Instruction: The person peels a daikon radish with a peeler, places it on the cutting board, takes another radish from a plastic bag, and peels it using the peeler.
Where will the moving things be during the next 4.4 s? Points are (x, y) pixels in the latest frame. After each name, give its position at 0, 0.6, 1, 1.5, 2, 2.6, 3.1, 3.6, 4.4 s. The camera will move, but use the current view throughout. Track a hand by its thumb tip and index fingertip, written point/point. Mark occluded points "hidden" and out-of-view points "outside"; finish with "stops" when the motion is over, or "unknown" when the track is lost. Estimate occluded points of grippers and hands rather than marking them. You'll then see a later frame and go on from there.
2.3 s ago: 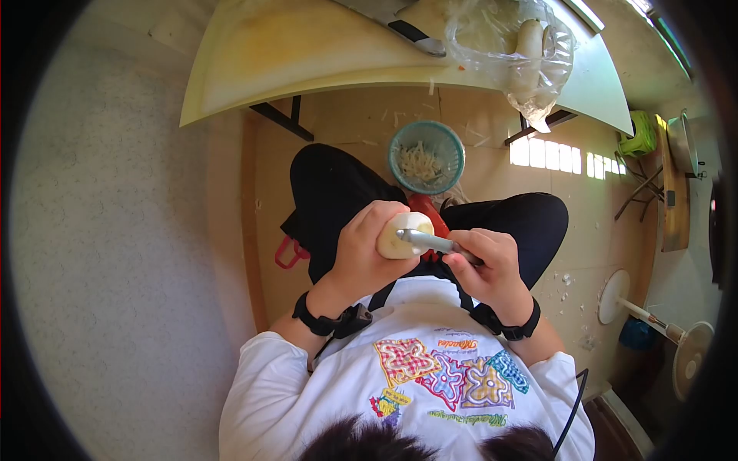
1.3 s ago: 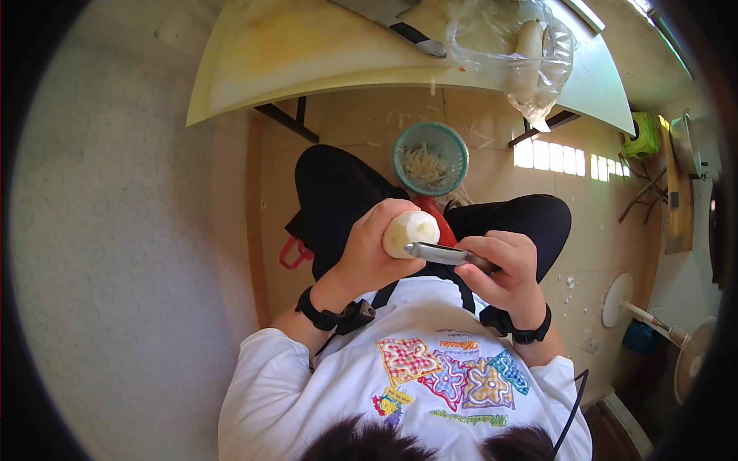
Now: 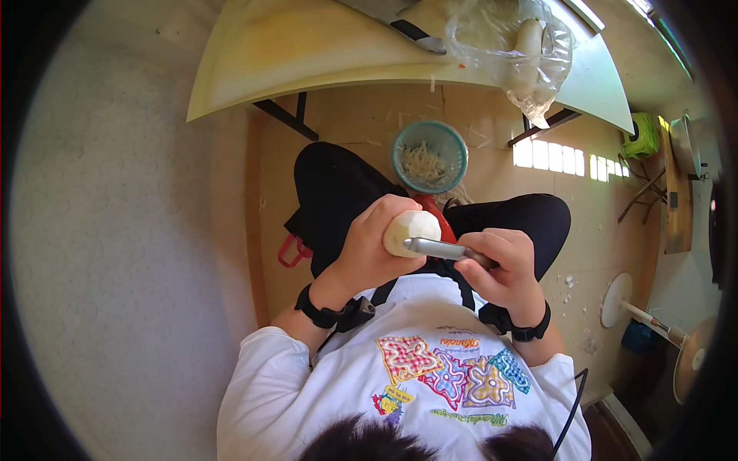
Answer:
white daikon radish: (411, 232) (410, 269) (415, 240) (407, 233) (410, 248) (415, 235) (442, 248) (456, 249) (439, 200)
metal vegetable peeler: (446, 250) (461, 193) (487, 216) (437, 251) (453, 198) (491, 186) (481, 178) (476, 170) (503, 149)
left hand: (422, 254)/(418, 210) (428, 269)/(421, 236) (428, 255)/(424, 217) (419, 254)/(414, 213) (424, 257)/(421, 220) (426, 249)/(422, 208) (454, 282)/(475, 274) (457, 288)/(490, 292) (423, 176)/(459, 187)
right hand: (453, 267)/(463, 249) (467, 210)/(472, 213) (489, 236)/(483, 240) (444, 265)/(456, 249) (464, 218)/(469, 217) (498, 196)/(489, 221) (476, 177)/(446, 187) (460, 195)/(461, 197) (471, 160)/(479, 170)

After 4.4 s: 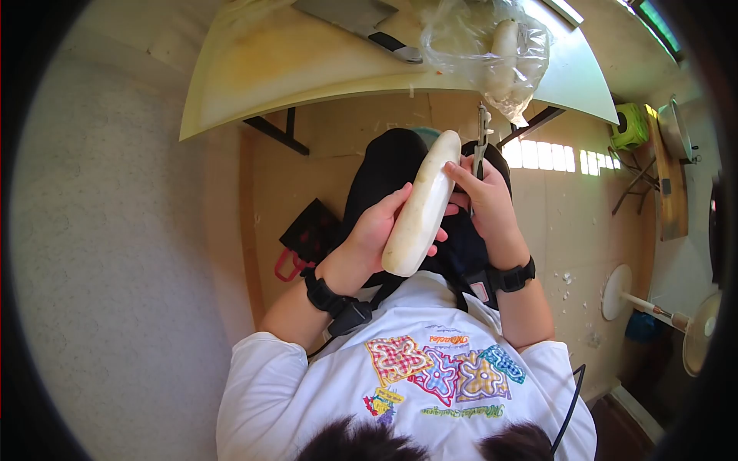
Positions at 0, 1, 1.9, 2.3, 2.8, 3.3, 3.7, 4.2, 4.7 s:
white daikon radish: (422, 204) (398, 203) (400, 203) (405, 201) (396, 199) (391, 195) (375, 189) (376, 180) (390, 186)
metal vegetable peeler: (481, 150) (427, 254) (429, 242) (435, 240) (430, 243) (422, 250) (420, 247) (417, 251) (409, 238)
left hand: (405, 183)/(442, 191) (384, 178)/(414, 193) (385, 178)/(414, 196) (389, 176)/(421, 198) (381, 178)/(418, 199) (387, 213)/(412, 197) (389, 245)/(402, 192) (354, 248)/(396, 177) (347, 183)/(405, 188)
right hand: (451, 164)/(460, 172) (430, 264)/(439, 242) (432, 258)/(443, 239) (439, 253)/(446, 236) (433, 257)/(443, 242) (428, 261)/(440, 243) (424, 259)/(436, 239) (426, 263)/(438, 241) (416, 252)/(429, 229)

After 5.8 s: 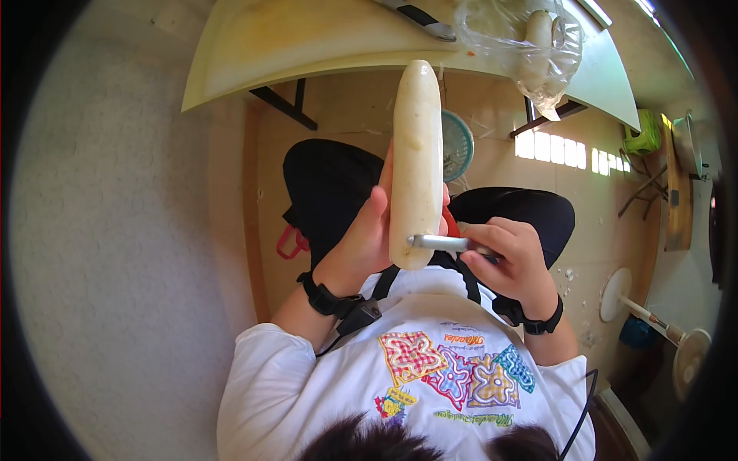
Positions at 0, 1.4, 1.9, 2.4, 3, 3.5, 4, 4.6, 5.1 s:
white daikon radish: (416, 165) (436, 77) (450, 90) (445, 133) (432, 138) (441, 139) (440, 142) (453, 158) (455, 163)
metal vegetable peeler: (450, 243) (456, 163) (468, 145) (462, 221) (459, 223) (461, 198) (468, 195) (482, 165) (499, 141)
left hand: (380, 204)/(410, 132) (404, 78)/(460, 104) (410, 84)/(458, 100) (408, 127)/(460, 131) (399, 138)/(423, 110) (407, 136)/(447, 127) (388, 140)/(436, 113) (422, 152)/(444, 127) (425, 163)/(451, 136)
right hand: (462, 258)/(468, 239) (466, 174)/(471, 152) (481, 161)/(486, 141) (472, 232)/(482, 211) (464, 236)/(472, 215) (471, 215)/(476, 199) (478, 209)/(484, 192) (491, 182)/(496, 166) (505, 158)/(511, 146)

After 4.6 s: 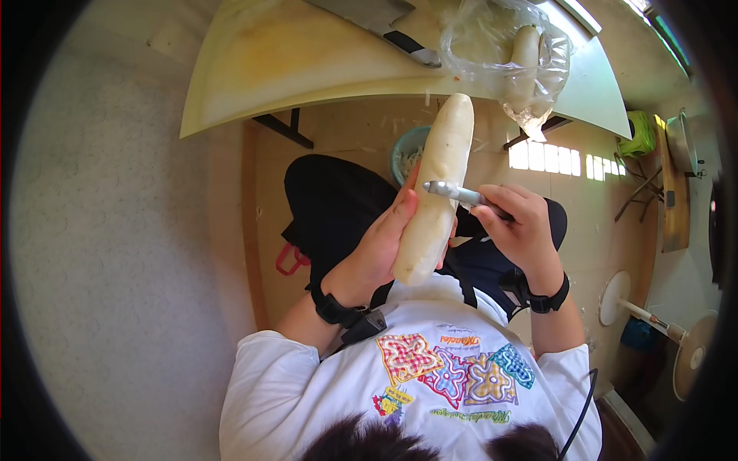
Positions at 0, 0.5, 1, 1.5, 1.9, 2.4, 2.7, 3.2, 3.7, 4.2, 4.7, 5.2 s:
white daikon radish: (436, 190) (437, 196) (437, 211) (387, 178) (404, 153) (416, 163) (418, 164) (428, 166) (432, 153) (431, 158) (422, 159) (416, 156)
metal vegetable peeler: (465, 195) (481, 170) (505, 148) (502, 153) (480, 175) (486, 175) (479, 172) (489, 160) (482, 172) (485, 170) (497, 170) (490, 176)
left hand: (405, 188)/(428, 158) (406, 202)/(435, 168) (405, 215)/(439, 181) (391, 250)/(415, 206) (432, 248)/(442, 156) (432, 245)/(448, 164) (434, 253)/(450, 165) (439, 251)/(458, 169) (440, 246)/(459, 158) (442, 242)/(459, 170) (433, 239)/(454, 165) (430, 235)/(455, 157)
right hand: (473, 211)/(478, 195) (487, 187)/(493, 174) (507, 167)/(514, 158) (510, 167)/(518, 156) (488, 192)/(493, 176) (491, 192)/(499, 176) (486, 195)/(486, 184) (499, 188)/(492, 175) (491, 193)/(482, 184) (493, 193)/(485, 183) (503, 196)/(498, 186) (495, 195)/(497, 186)

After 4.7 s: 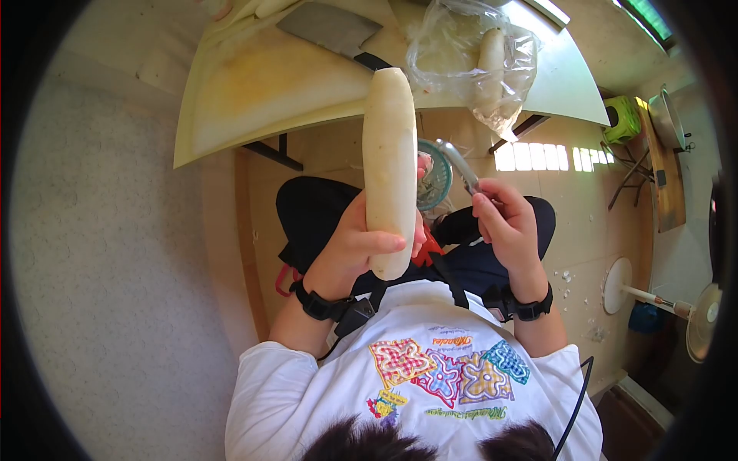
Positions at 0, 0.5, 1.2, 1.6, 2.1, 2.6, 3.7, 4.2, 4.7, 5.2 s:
white daikon radish: (390, 172) (383, 170) (399, 203) (390, 219) (394, 220) (398, 233) (399, 233) (400, 232) (404, 239) (405, 238)
metal vegetable peeler: (467, 174) (465, 181) (465, 181) (462, 197) (429, 227) (421, 220) (465, 190) (433, 233) (429, 233) (434, 227)
left hand: (404, 244)/(423, 174) (399, 240)/(422, 166) (387, 224)/(410, 202) (399, 229)/(412, 199) (415, 235)/(403, 187) (419, 244)/(412, 196) (417, 251)/(406, 200) (423, 242)/(411, 198) (422, 256)/(417, 203) (424, 256)/(417, 203)
right hand: (475, 198)/(470, 189) (471, 198)/(473, 190) (475, 202)/(475, 194) (468, 215)/(468, 208) (440, 237)/(438, 217) (435, 236)/(430, 213) (470, 199)/(470, 183) (440, 245)/(444, 230) (438, 243)/(441, 226) (442, 236)/(449, 220)

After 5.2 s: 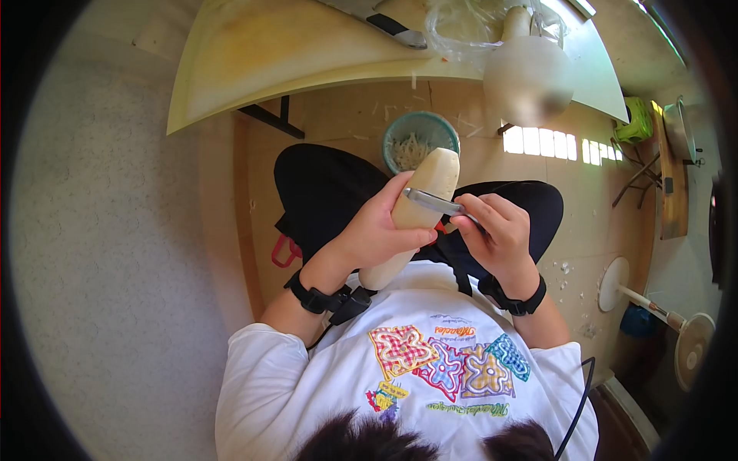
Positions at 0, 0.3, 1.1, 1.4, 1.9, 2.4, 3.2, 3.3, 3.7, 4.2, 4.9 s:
white daikon radish: (413, 216) (429, 239) (411, 212) (409, 218) (422, 234) (408, 207) (425, 241) (429, 238) (410, 208) (424, 242) (393, 194)
metal vegetable peeler: (446, 206) (478, 175) (443, 221) (447, 209) (490, 168) (433, 223) (480, 146) (508, 135) (435, 222) (479, 146) (470, 195)
left hand: (433, 237)/(428, 178) (439, 269)/(450, 203) (432, 237)/(429, 175) (425, 246)/(428, 181) (431, 272)/(447, 195) (424, 235)/(425, 173) (426, 283)/(445, 205) (434, 282)/(454, 199) (428, 235)/(428, 171) (426, 282)/(444, 213) (413, 223)/(420, 179)
right hand: (454, 216)/(462, 200) (488, 186)/(494, 178) (453, 232)/(458, 214) (455, 223)/(461, 206) (493, 183)/(496, 177) (443, 235)/(452, 218) (486, 162)/(493, 166) (515, 153)/(507, 163) (442, 238)/(454, 227) (489, 159)/(496, 165) (482, 189)/(464, 220)

